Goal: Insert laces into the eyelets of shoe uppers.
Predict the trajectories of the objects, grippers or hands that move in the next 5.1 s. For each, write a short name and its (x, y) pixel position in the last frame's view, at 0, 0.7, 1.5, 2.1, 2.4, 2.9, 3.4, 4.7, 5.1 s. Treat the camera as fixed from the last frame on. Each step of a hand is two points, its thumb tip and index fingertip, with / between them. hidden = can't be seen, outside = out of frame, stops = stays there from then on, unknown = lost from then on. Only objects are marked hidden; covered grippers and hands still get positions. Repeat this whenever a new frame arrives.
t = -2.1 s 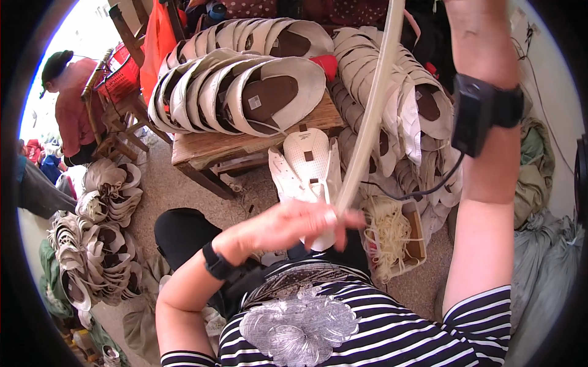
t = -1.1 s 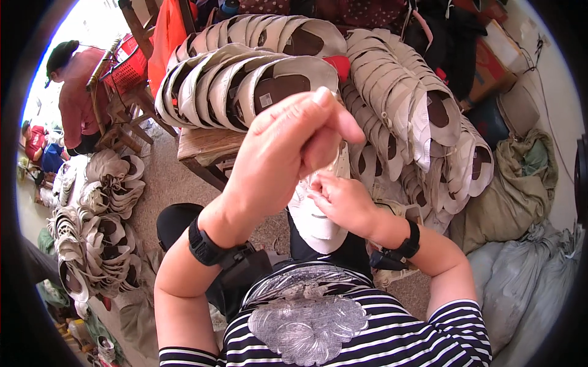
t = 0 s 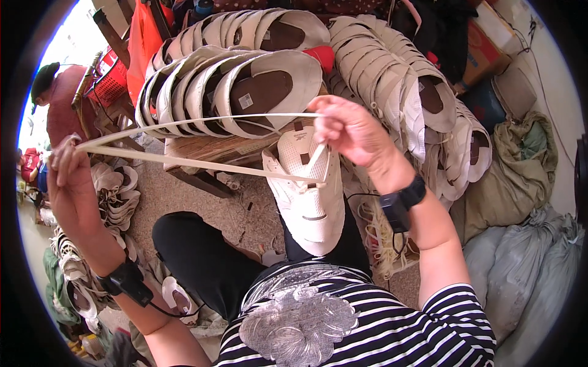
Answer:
cream flat shoelace: (248, 172) (312, 185) (311, 182) stops
left hand: (51, 159)/(51, 170) (107, 192)/(111, 184) (285, 187)/(291, 198) (289, 184)/(287, 204) (293, 179)/(281, 191) (298, 181)/(280, 192) (284, 190)/(288, 200) (290, 184)/(279, 180) (308, 150)/(301, 158)
right hand: (323, 109)/(313, 107) (493, 176)/(492, 169) (337, 174)/(338, 178) (332, 177)/(335, 172) (336, 181)/(334, 176) (342, 175)/(328, 162) (337, 178)/(331, 166) (325, 177)/(329, 169) (313, 177)/(314, 171)

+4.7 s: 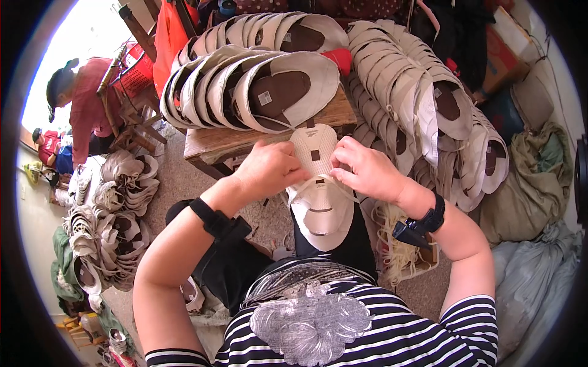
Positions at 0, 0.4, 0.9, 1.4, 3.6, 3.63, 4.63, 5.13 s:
cream flat shoelace: (320, 177) (315, 177) (337, 121) (321, 162) (338, 156) (339, 156) (337, 155) (321, 168)
left hand: (301, 179)/(291, 175) (318, 145)/(312, 153) (319, 139)/(343, 158) (311, 95)/(311, 141) (300, 184)/(300, 176) (301, 184)/(300, 177) (265, 121)/(279, 132) (150, 152)/(155, 155)
right hand: (335, 174)/(340, 167) (321, 171)/(323, 166) (376, 5)/(356, 15) (347, 165)/(353, 161) (408, 82)/(397, 78) (410, 84)/(398, 80) (440, 73)/(428, 66) (494, 122)/(490, 114)

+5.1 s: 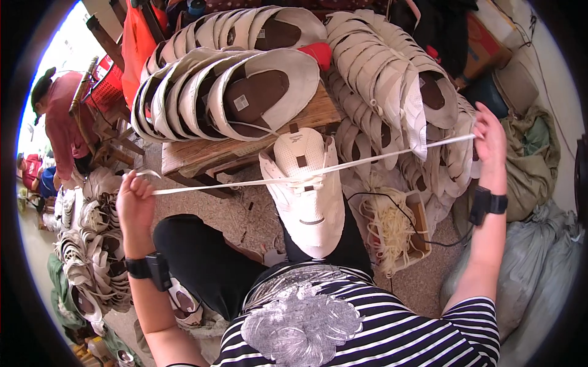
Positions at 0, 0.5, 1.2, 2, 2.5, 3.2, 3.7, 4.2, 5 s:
cream flat shoelace: (307, 174) (303, 175) (306, 176) (305, 175) (305, 176) (299, 177) (295, 185) (297, 186) (291, 186)
left hand: (127, 171)/(132, 174) (210, 176)/(222, 175) (273, 182)/(277, 197) (270, 183)/(267, 172) (282, 172)/(276, 175) (295, 157)/(294, 155) (257, 164)/(264, 162) (260, 167)/(267, 165) (262, 169)/(268, 167)
right hand: (481, 111)/(476, 103) (369, 160)/(365, 151) (335, 165)/(339, 163) (338, 171)/(333, 157) (319, 160)/(329, 160) (305, 147)/(307, 152) (315, 158)/(316, 155) (315, 157)/(315, 155) (308, 155)/(304, 142)

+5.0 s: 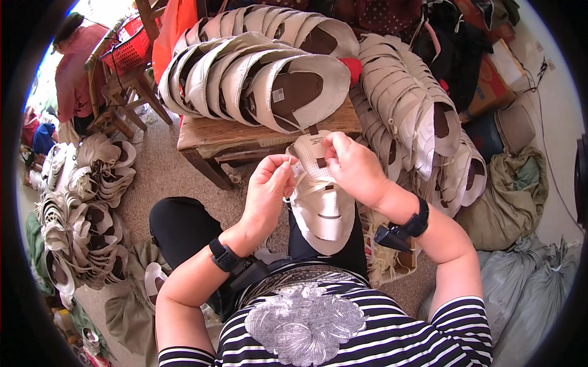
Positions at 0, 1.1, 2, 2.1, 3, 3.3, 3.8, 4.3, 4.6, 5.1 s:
white shoe upper: (322, 194) (322, 194) (332, 177) (333, 177) (325, 191) stops
cream flat shoelace: (312, 183) (306, 184) (348, 176) (347, 175) (333, 179) (334, 178) (333, 179) (348, 158) (342, 161) (323, 171)
left hand: (288, 162)/(294, 161) (274, 163)/(274, 160) (314, 168)/(313, 162) (313, 167)/(313, 161) (310, 201)/(306, 189) (316, 185)/(316, 180) (308, 189)/(308, 183) (297, 195)/(301, 189) (289, 173)/(290, 162) (270, 164)/(270, 160)
right hand: (332, 157)/(331, 144) (321, 164)/(314, 156) (286, 247)/(286, 238) (290, 239)/(289, 231) (380, 127)/(384, 126) (354, 148)/(353, 141) (344, 151)/(345, 148) (466, 104)/(465, 101) (464, 107)/(467, 99) (343, 189)/(350, 180)

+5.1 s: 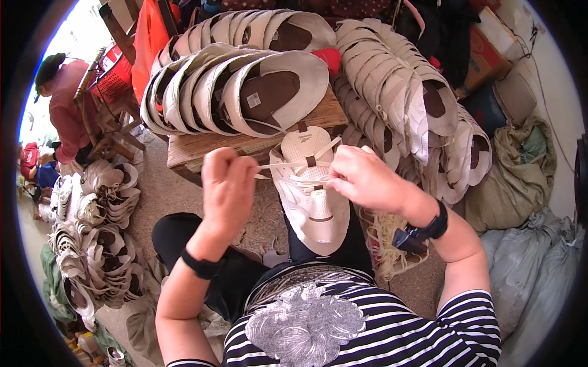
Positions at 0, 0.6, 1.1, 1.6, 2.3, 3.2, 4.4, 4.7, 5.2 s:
left hand: (253, 171)/(252, 167) (189, 176)/(186, 174) (288, 173)/(286, 162) (285, 180)/(278, 175) (287, 166)/(282, 162) (170, 170)/(175, 170) (258, 164)/(260, 161) (276, 173)/(276, 173) (280, 173)/(276, 161)
right hand: (332, 186)/(338, 176) (330, 147)/(329, 141) (320, 159)/(325, 150) (338, 157)/(345, 152) (325, 160)/(328, 156) (365, 169)/(362, 168) (354, 156)/(354, 153) (340, 160)/(342, 162) (339, 160)/(336, 144)

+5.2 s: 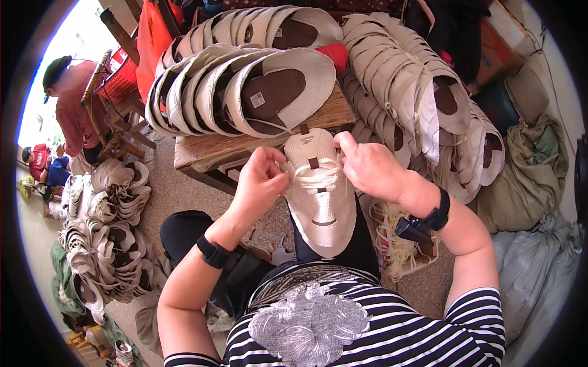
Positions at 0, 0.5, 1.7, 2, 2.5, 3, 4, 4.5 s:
left hand: (286, 173)/(281, 160) (284, 174)/(282, 164) (335, 122)/(344, 129) (284, 108)/(300, 104) (263, 160)/(267, 154) (278, 165)/(278, 164) (274, 168)/(277, 159) (282, 158)/(273, 157)
right hand: (345, 159)/(342, 144) (349, 162)/(347, 149) (332, 99)/(327, 104) (301, 108)/(283, 120) (353, 128)/(348, 126) (358, 151)/(353, 147) (351, 153)/(344, 147) (345, 153)/(342, 148)

